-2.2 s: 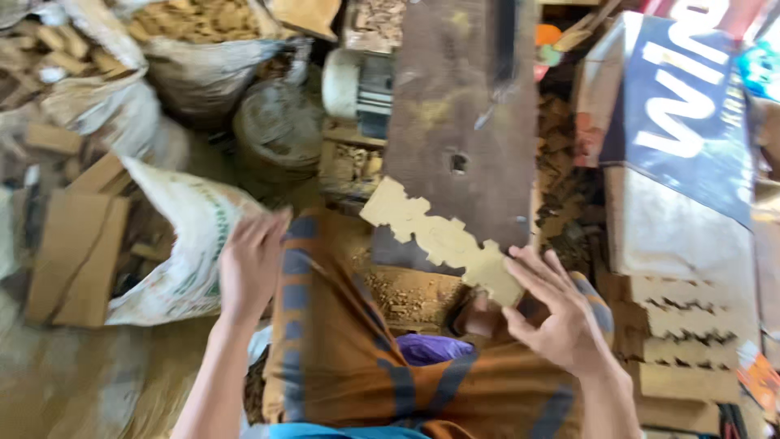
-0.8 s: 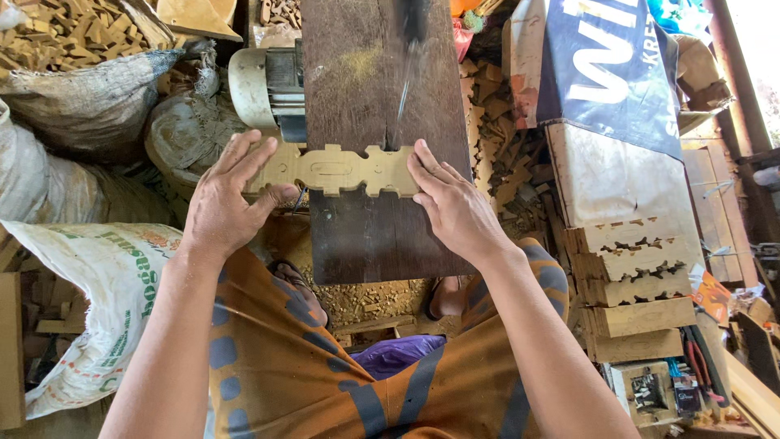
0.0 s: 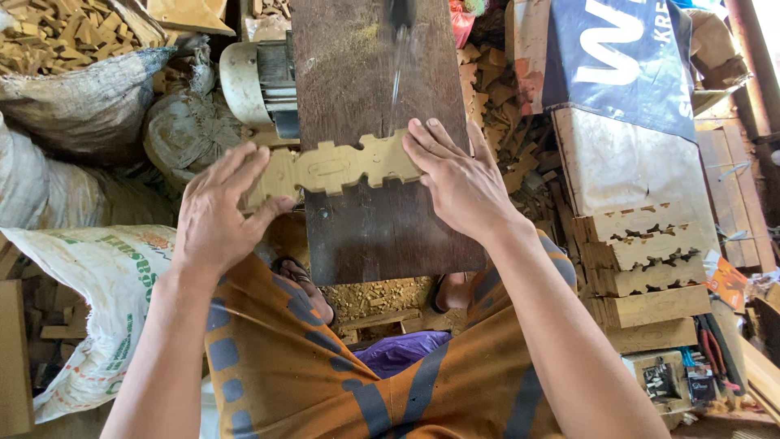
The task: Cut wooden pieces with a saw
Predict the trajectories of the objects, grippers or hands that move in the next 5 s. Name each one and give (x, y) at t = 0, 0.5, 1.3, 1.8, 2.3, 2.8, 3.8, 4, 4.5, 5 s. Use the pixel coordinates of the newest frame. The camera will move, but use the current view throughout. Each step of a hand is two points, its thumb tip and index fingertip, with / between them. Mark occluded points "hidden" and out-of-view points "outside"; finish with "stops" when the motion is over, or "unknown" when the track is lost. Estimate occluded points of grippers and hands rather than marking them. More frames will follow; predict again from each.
notched cut wooden piece: (335, 167) (362, 196) (421, 197) (445, 189) (431, 172) (442, 141) (486, 187) (447, 188) (444, 160) (445, 151)
left hand: (292, 196)/(266, 151) (297, 276)/(302, 244) (455, 287)/(433, 266) (358, 116)/(355, 119) (380, 117)/(367, 118) (371, 128)/(360, 133) (291, 182)/(278, 175) (392, 244)/(348, 165) (387, 195)/(358, 137) (386, 189)/(357, 133)
right hand: (428, 179)/(404, 134) (449, 158)/(401, 123) (383, 208)/(384, 110) (395, 208)/(375, 104) (413, 190)/(431, 147) (430, 163)/(425, 122) (470, 213)/(457, 184) (440, 217)/(426, 190) (435, 188)/(421, 157) (435, 177)/(420, 147)

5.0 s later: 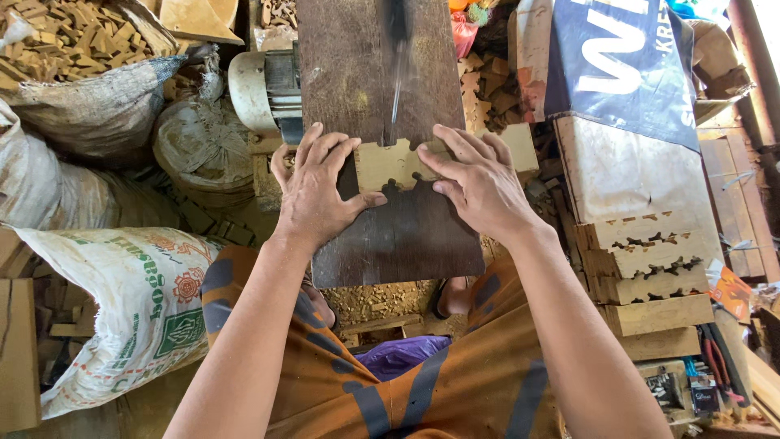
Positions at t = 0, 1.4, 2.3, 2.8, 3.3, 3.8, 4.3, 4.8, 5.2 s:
notched cut wooden piece: (444, 159) (419, 110) (408, 105) (374, 104) (347, 119) (333, 129) (338, 122) (495, 161) (477, 283)
left hand: (386, 195)/(358, 140) (360, 121)/(350, 104) (399, 116)/(369, 50) (391, 127)/(372, 62) (389, 138)/(379, 84) (379, 139)/(363, 98) (375, 128)/(358, 79) (413, 335)/(411, 327) (562, 335)/(556, 311)
right hand: (434, 184)/(420, 154) (384, 192)/(393, 116) (370, 173)/(430, 126) (385, 174)/(415, 108) (397, 177)/(394, 100) (406, 168)/(383, 110) (399, 163)/(381, 98) (580, 241)/(617, 178) (624, 415)/(699, 366)

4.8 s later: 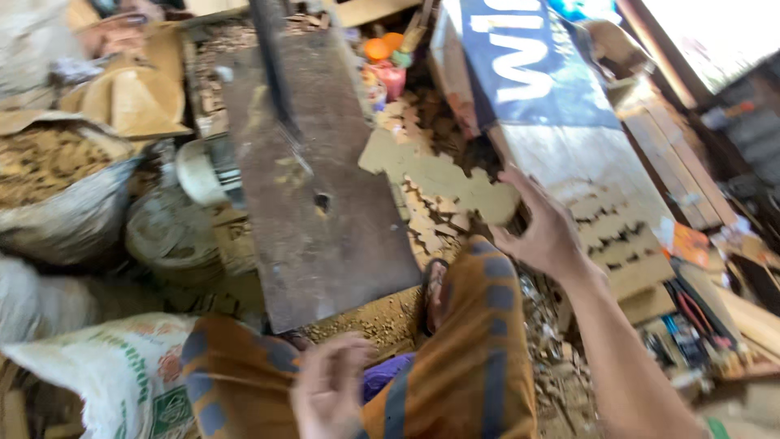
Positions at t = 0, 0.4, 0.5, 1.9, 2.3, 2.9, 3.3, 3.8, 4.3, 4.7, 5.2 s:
notched cut wooden piece: (439, 178) (450, 292) (456, 298) (568, 208) (581, 203) stops
wooden plank with traced pattern: (646, 305) (646, 305) (646, 305) (646, 305) (646, 305) (645, 301) (667, 300) (458, 256) (357, 243) (352, 211) (349, 199)
left hand: (360, 348)/(357, 342) (501, 317)/(494, 297) (507, 323)/(500, 302) (445, 380)/(453, 365) (460, 351)/(467, 345) (453, 354)/(464, 345) (500, 353)/(512, 349) (321, 350)/(307, 334) (321, 283)/(296, 237) (318, 251)/(290, 207) (316, 241)/(285, 200)
right hand: (491, 232)/(500, 172) (561, 373)/(605, 312) (560, 390)/(635, 312) (531, 226)/(516, 226) (530, 237)/(527, 238) (602, 321)/(600, 328) (643, 336)/(648, 339) (545, 267)/(531, 254) (405, 213)/(408, 181) (349, 245)/(343, 202) (345, 233)/(336, 191)

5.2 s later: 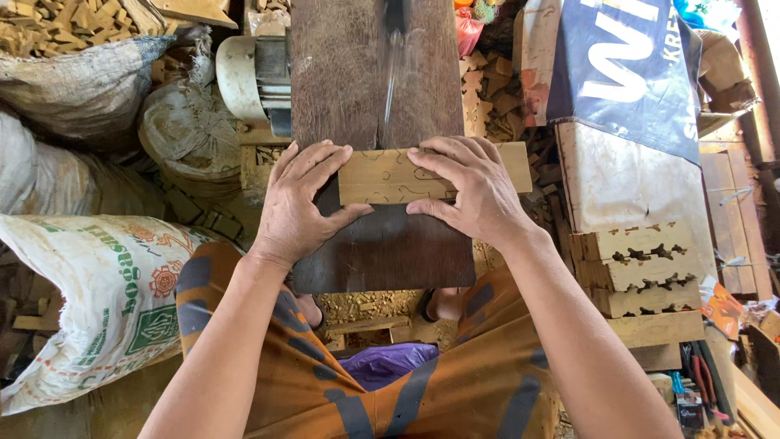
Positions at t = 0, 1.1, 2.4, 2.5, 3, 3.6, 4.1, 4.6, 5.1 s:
wooden plank with traced pattern: (434, 173) (435, 162) (409, 103) (407, 101) (397, 94) (397, 92) (392, 86) (366, 82) (340, 99)
left hand: (370, 207)/(350, 148) (377, 203)/(351, 149) (396, 203)/(380, 183) (372, 179)/(370, 170) (375, 114)/(376, 93) (381, 106)/(381, 100) (385, 116)/(378, 89) (384, 123)/(361, 81) (379, 138)/(369, 82)
right hand: (407, 208)/(411, 155) (405, 197)/(407, 147) (393, 202)/(387, 115) (396, 202)/(385, 114) (395, 200)/(386, 115) (366, 183)/(409, 138) (375, 178)/(407, 130) (387, 175)/(401, 115) (395, 164)/(387, 108)

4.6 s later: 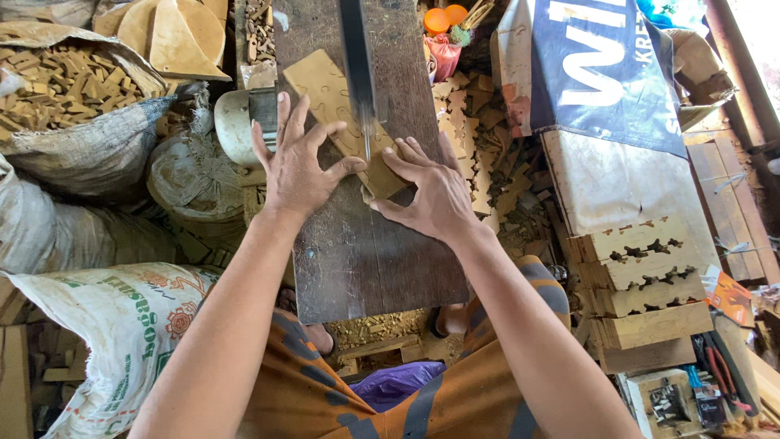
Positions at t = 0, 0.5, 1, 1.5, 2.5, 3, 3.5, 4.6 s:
wooden plank with traced pattern: (349, 124) (326, 141) (309, 151) (303, 145) (405, 293) (365, 276) (324, 259) (311, 223)
left hand: (368, 159)/(344, 123) (366, 172)/(352, 122) (362, 171)/(335, 126) (349, 157)/(326, 117) (300, 197)/(315, 183) outside (268, 300)/(241, 261) (290, 248)/(256, 196)
right hand: (376, 206)/(383, 150) (382, 195)/(369, 146) (376, 193)/(362, 150) (376, 176)/(369, 142) (474, 357)/(473, 312) unknown

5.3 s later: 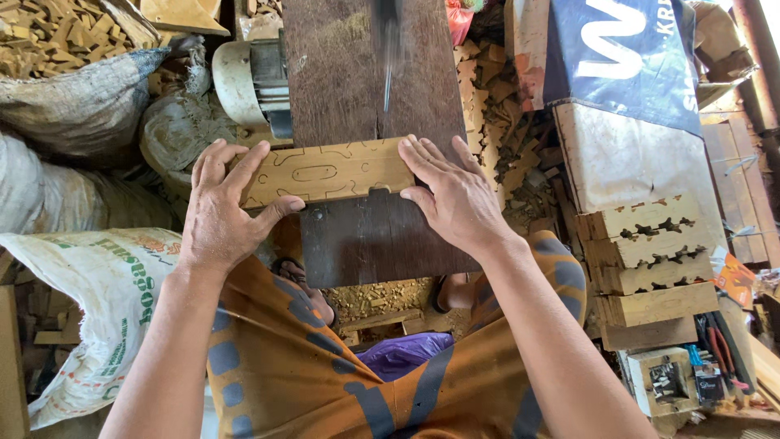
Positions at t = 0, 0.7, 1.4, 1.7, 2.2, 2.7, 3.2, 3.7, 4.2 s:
wooden plank with traced pattern: (323, 172) (325, 170) (334, 181) (346, 201) (387, 210) (409, 207) (419, 199) (418, 194) (422, 190)
left hand: (300, 196)/(264, 141) (300, 198)/(262, 143) (302, 229)/(268, 174) (278, 292)/(284, 222) (363, 306)/(352, 273) (415, 304)/(392, 278) (443, 294)/(417, 275) (434, 285)/(414, 270) (438, 276)/(425, 262)
right hand: (400, 191)/(401, 141) (400, 186)/(399, 140) (435, 171)/(401, 131) (449, 158)/(395, 123) (439, 150)/(390, 116) (438, 147)/(386, 111) (435, 144)/(381, 109) (439, 136)/(380, 104) (382, 197)/(377, 100)

